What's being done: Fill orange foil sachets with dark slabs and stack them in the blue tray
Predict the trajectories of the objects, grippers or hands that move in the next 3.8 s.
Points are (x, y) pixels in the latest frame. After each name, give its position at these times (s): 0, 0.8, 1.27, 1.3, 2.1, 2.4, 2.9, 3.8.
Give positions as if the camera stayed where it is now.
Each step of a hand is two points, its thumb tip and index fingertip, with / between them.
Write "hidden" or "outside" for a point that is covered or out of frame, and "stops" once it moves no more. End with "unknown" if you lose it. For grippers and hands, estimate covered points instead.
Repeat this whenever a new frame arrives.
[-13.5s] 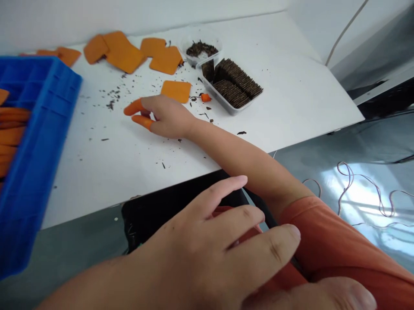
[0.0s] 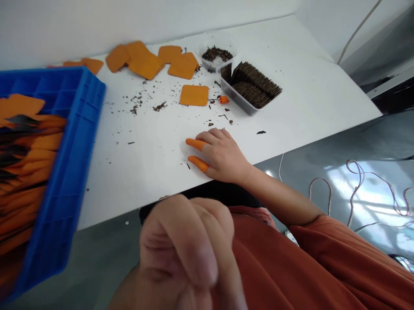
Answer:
orange foil sachet: (194, 95) (193, 94) (187, 93) (187, 93) (175, 63) (183, 51) (179, 57) (173, 49)
right hand: (188, 158)/(185, 142) (187, 159)/(187, 146) (190, 154)/(187, 142) (190, 152)/(187, 141) (181, 75)/(187, 61) (180, 66)/(192, 68) (185, 58)/(187, 73) (188, 58)/(191, 72)

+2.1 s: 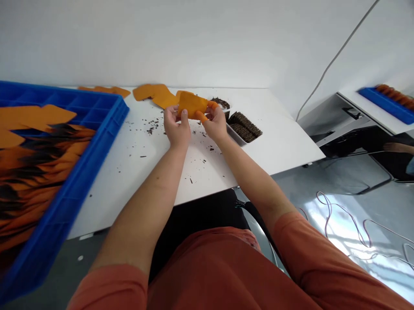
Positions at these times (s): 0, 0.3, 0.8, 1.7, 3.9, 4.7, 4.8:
orange foil sachet: (191, 104) (201, 99) (197, 102) (195, 98) (194, 107) (196, 111) (196, 111)
left hand: (185, 109)/(179, 108) (191, 108)/(187, 107) (194, 106)/(196, 111) (192, 107)/(189, 106) (186, 109)/(187, 108) (189, 115)/(191, 111) (190, 113)/(191, 111)
right hand: (194, 112)/(200, 104) (196, 107)/(203, 109) (201, 103)/(200, 112) (203, 104)/(203, 111) (195, 111)/(197, 96) (200, 120)/(200, 124) (196, 119)/(198, 123)

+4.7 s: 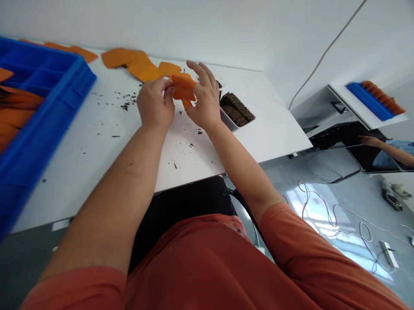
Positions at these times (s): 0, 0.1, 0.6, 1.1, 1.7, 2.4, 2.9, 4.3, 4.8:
orange foil sachet: (182, 87) (182, 87) (183, 90) (176, 90) (175, 100) (171, 102) (174, 104) (178, 107) (179, 107)
left hand: (174, 91)/(176, 87) (174, 89)/(176, 87) (183, 89)/(181, 86) (190, 95)/(183, 87) (176, 90)/(186, 90) (167, 68)/(185, 94) (177, 76)/(185, 96) (186, 79)/(191, 98) (187, 84)/(189, 100)
right hand: (187, 98)/(187, 104) (182, 96)/(184, 102) (186, 100)/(185, 96) (185, 95)/(180, 89) (177, 95)/(178, 93) (183, 105)/(177, 97) (179, 115)/(174, 107) (178, 96)/(180, 105) (184, 89)/(176, 97)

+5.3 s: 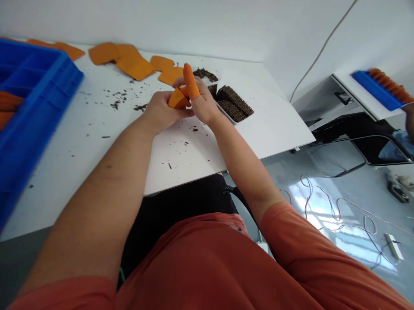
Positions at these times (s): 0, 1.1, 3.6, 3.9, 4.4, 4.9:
left hand: (195, 114)/(185, 109) (191, 108)/(180, 103) (184, 113)/(185, 102) (184, 109)/(182, 103) (184, 112)/(191, 101) (188, 112)/(190, 98)
right hand: (179, 86)/(173, 91) (203, 64)/(179, 92) unknown

